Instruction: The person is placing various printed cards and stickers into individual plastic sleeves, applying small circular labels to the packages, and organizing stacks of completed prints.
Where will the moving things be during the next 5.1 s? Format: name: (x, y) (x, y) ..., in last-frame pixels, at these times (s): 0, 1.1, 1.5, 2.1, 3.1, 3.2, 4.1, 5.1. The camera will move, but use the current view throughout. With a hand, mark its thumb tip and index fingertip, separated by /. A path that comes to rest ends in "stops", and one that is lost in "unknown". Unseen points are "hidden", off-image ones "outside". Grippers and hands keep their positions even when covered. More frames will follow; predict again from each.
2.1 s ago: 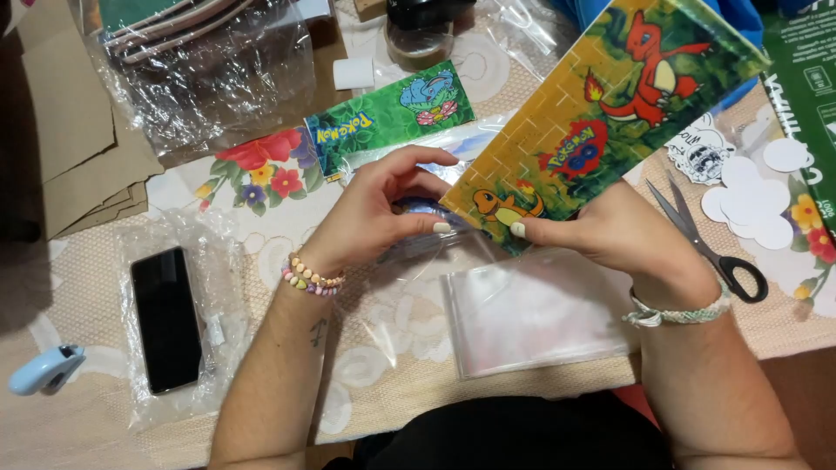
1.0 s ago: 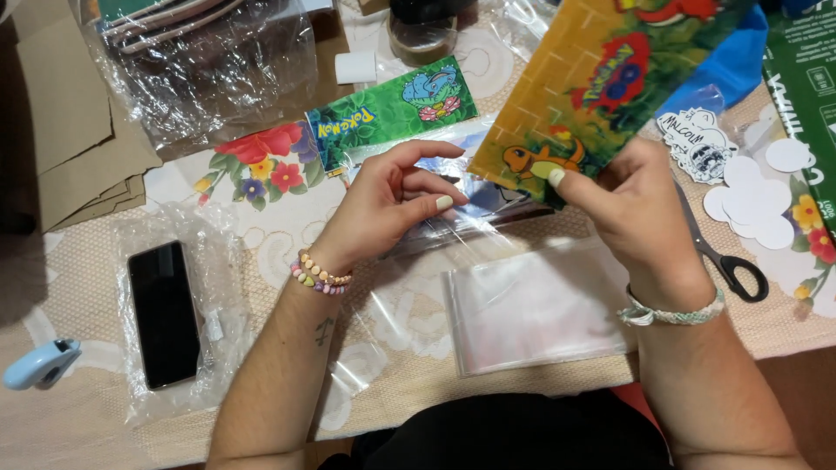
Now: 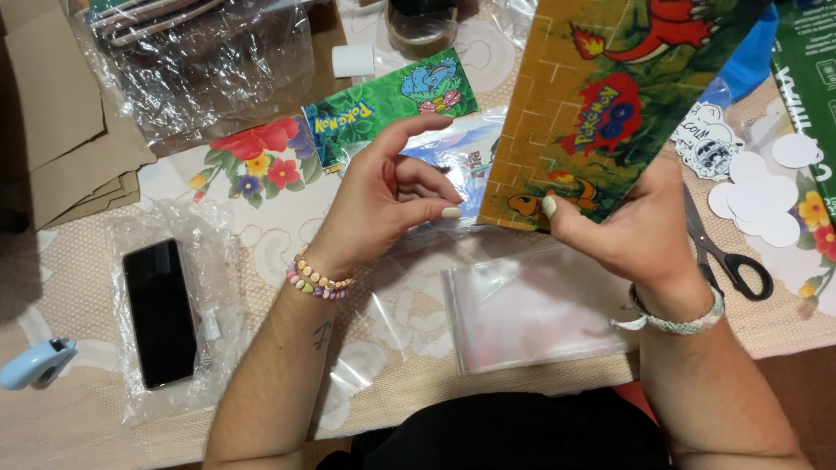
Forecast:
orange and green Charmander Pokémon card: (611, 94) (582, 108) (576, 130) (441, 238) (456, 197) (477, 196) (468, 239) (472, 285)
clear plastic sleeve: (398, 290) (397, 293) (397, 295) (400, 295) (494, 139) (479, 159) (483, 239) (472, 288)
left hand: (458, 210)/(450, 125) (464, 193)/(455, 128) (458, 188)/(449, 128) (448, 166)/(426, 107) (439, 217)/(449, 145) (444, 223)/(453, 125) (413, 227)/(416, 205) (398, 291)/(390, 254)
right hand: (551, 191)/(562, 184) (495, 207)/(496, 186) (600, 138)/(601, 182) (502, 215)/(509, 188) outside outside (510, 215)/(492, 197) (541, 296)/(556, 222)

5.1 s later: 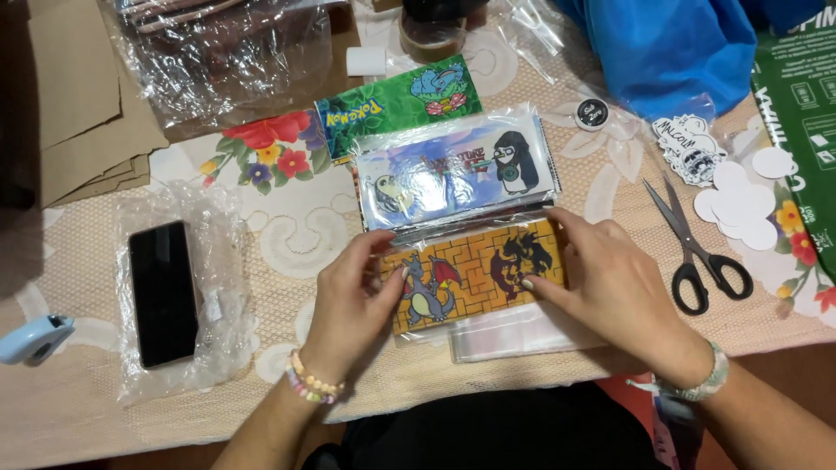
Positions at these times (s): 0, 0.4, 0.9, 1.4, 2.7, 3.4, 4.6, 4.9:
small clear zip bag: (594, 117) (594, 117) (593, 120) (620, 127) (606, 74) hidden (572, 99) (572, 99)
stack of round black stickers: (592, 114) (592, 114) (587, 118) (609, 135) (583, 135) stops
round black Sub Zero sticker: hidden hidden hidden hidden hidden (581, 131) (476, 217) (478, 224)
round black Sub Zero sticker: hidden hidden hidden hidden hidden (583, 134) (476, 217) (482, 222)
left hand: (401, 277)/(396, 241) (498, 294)/(494, 299) (510, 288)/(505, 289) (510, 294)/(509, 297) (514, 298)/(522, 298) (516, 300)/(523, 298) (466, 225)/(469, 213) (475, 233)/(473, 222)
right hand: (539, 288)/(554, 218) (667, 66)/(672, 66) (573, 130)/(602, 98) (614, 120)/(611, 100) (617, 96)/(624, 52) (569, 146)/(578, 116) (487, 221)/(488, 208) (490, 224)/(494, 206)

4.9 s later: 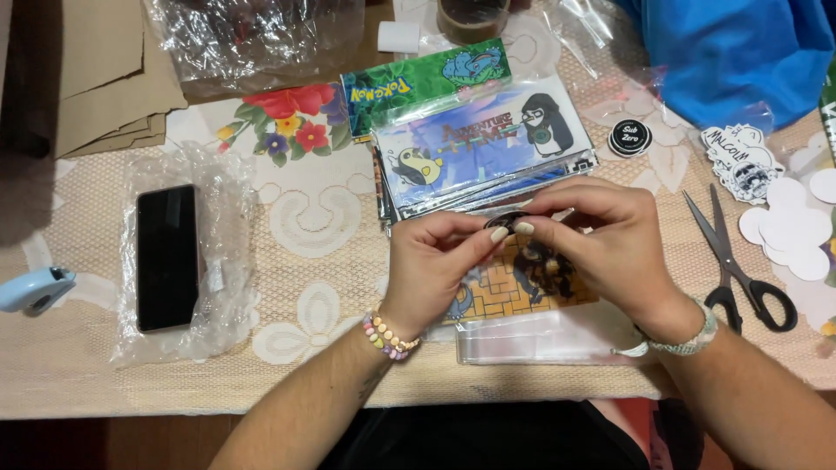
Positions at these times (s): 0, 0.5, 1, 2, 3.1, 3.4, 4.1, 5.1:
round black Sub Zero sticker: (504, 223) (500, 220) (495, 209) (498, 222) (494, 222) (494, 223) (494, 224) (487, 255)
round black Sub Zero sticker: (512, 221) (646, 112) (631, 132) stops
left hand: (500, 232)/(499, 220) (494, 231)/(498, 212) (486, 225)/(488, 211) (499, 237)/(508, 213) (501, 245)/(506, 209) (501, 245)/(506, 209) (501, 246)/(504, 209) (466, 212)/(477, 211)
right hand: (517, 225)/(524, 205) (655, 105)/(670, 83) (506, 220)/(512, 190) (518, 212)/(504, 200) (525, 218)/(502, 207) (523, 222)/(501, 209) (521, 225)/(497, 209) (511, 272)/(508, 276)

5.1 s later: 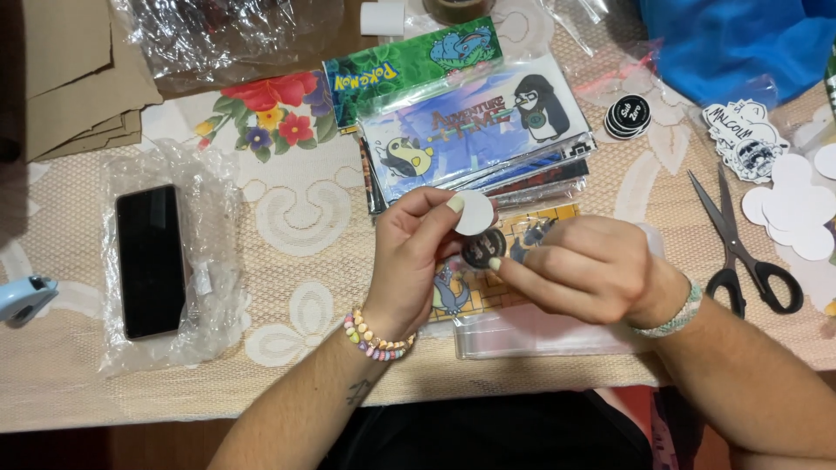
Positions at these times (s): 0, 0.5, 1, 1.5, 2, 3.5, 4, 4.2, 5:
round black Sub Zero sticker: (483, 248) (501, 284) (545, 130) (624, 150) (691, 168) (609, 238) (571, 262) (567, 263) (563, 261)
round white sticker backing: (472, 211) (481, 212) (504, 220) (787, 142) hidden hidden hidden hidden hidden
left hand: (460, 203)/(472, 201) (466, 206)/(470, 210) (493, 223)/(504, 211) (484, 220)/(494, 215) (379, 288)/(391, 278) (508, 308)/(527, 298) (510, 302)/(525, 293) stops
right hand: (510, 266)/(507, 269) (538, 289)/(532, 306) (526, 220)/(559, 161) (806, 125)/outside (646, 244)/(685, 198) (597, 309)/(615, 256) (663, 242)/(597, 263) (661, 239)/(593, 263) (637, 256)/(585, 255)

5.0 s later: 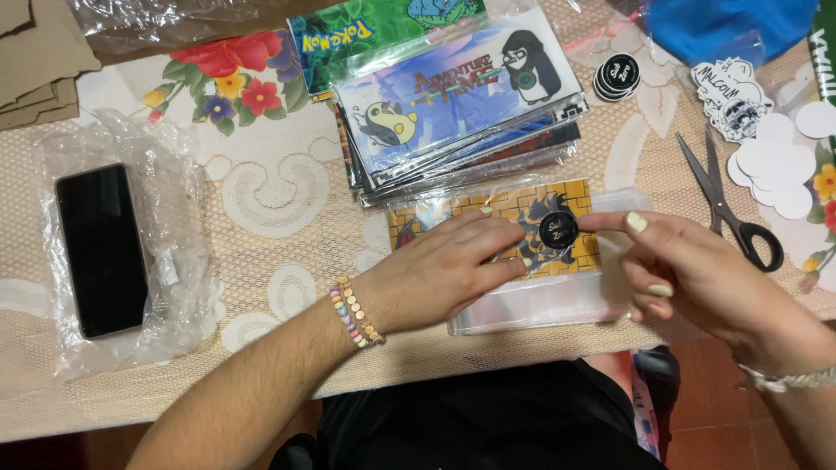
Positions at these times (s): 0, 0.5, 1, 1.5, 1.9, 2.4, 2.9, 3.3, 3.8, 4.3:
orange and green Charmander Pokémon card: (492, 238) (495, 239) (497, 236) (496, 237) (506, 237) (522, 275) (516, 282) (512, 272) (448, 161) (465, 122)
clear plastic sleeve: (492, 235) (495, 236) (497, 233) (496, 234) (506, 237) (522, 272) (515, 279) (512, 270) (451, 158) (465, 118)
round black Sub Zero sticker: (558, 230) (559, 229) (560, 229) (560, 229) (573, 225) (598, 284) (605, 292) (595, 280) (533, 256) hidden
left hand: (509, 275)/(522, 265) (512, 280)/(525, 262) (494, 275)/(523, 267) (499, 304)/(517, 231) (423, 269)/(414, 255) (406, 261)/(408, 225) (408, 272)/(406, 232) (394, 251)/(396, 226) (465, 275)/(445, 305) (468, 202)/(474, 184)
right hand: (632, 222)/(577, 224) (555, 225)/(617, 194) (623, 192)/(641, 183) (574, 260)/(587, 206) (595, 246)/(602, 182) (655, 305)/(717, 209) (656, 269)/(631, 201) (611, 272)/(619, 195) (574, 253)/(594, 165) (595, 121)/(593, 81)

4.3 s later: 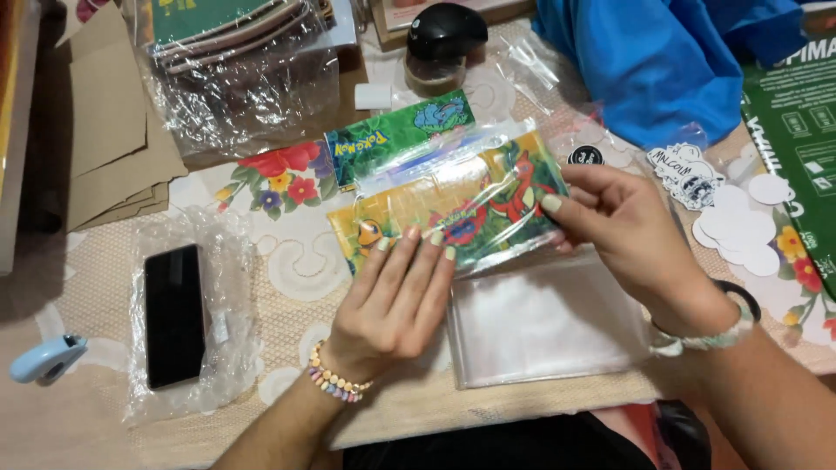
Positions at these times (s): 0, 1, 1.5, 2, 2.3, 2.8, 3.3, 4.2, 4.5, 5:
clear plastic sleeve: hidden (532, 315) (542, 314) (539, 319) (470, 332) (360, 354) (348, 354) (406, 354) (429, 354) (433, 336)
left hand: (450, 271)/(453, 257) (515, 375)/(531, 363) (523, 363)/(517, 367) (538, 356)/(521, 334) (420, 345)/(424, 335) (280, 388)/(304, 386) (255, 396)/(286, 401) unknown
right hand: (549, 206)/(548, 175) (603, 389)/(579, 304) (635, 362)/(620, 349) (631, 349)/(608, 340) (535, 379)/(518, 370) (423, 387)/(437, 365) (420, 393)/(449, 363) (427, 370)/(423, 347) (562, 300)/(545, 292) (550, 320)/(542, 277)

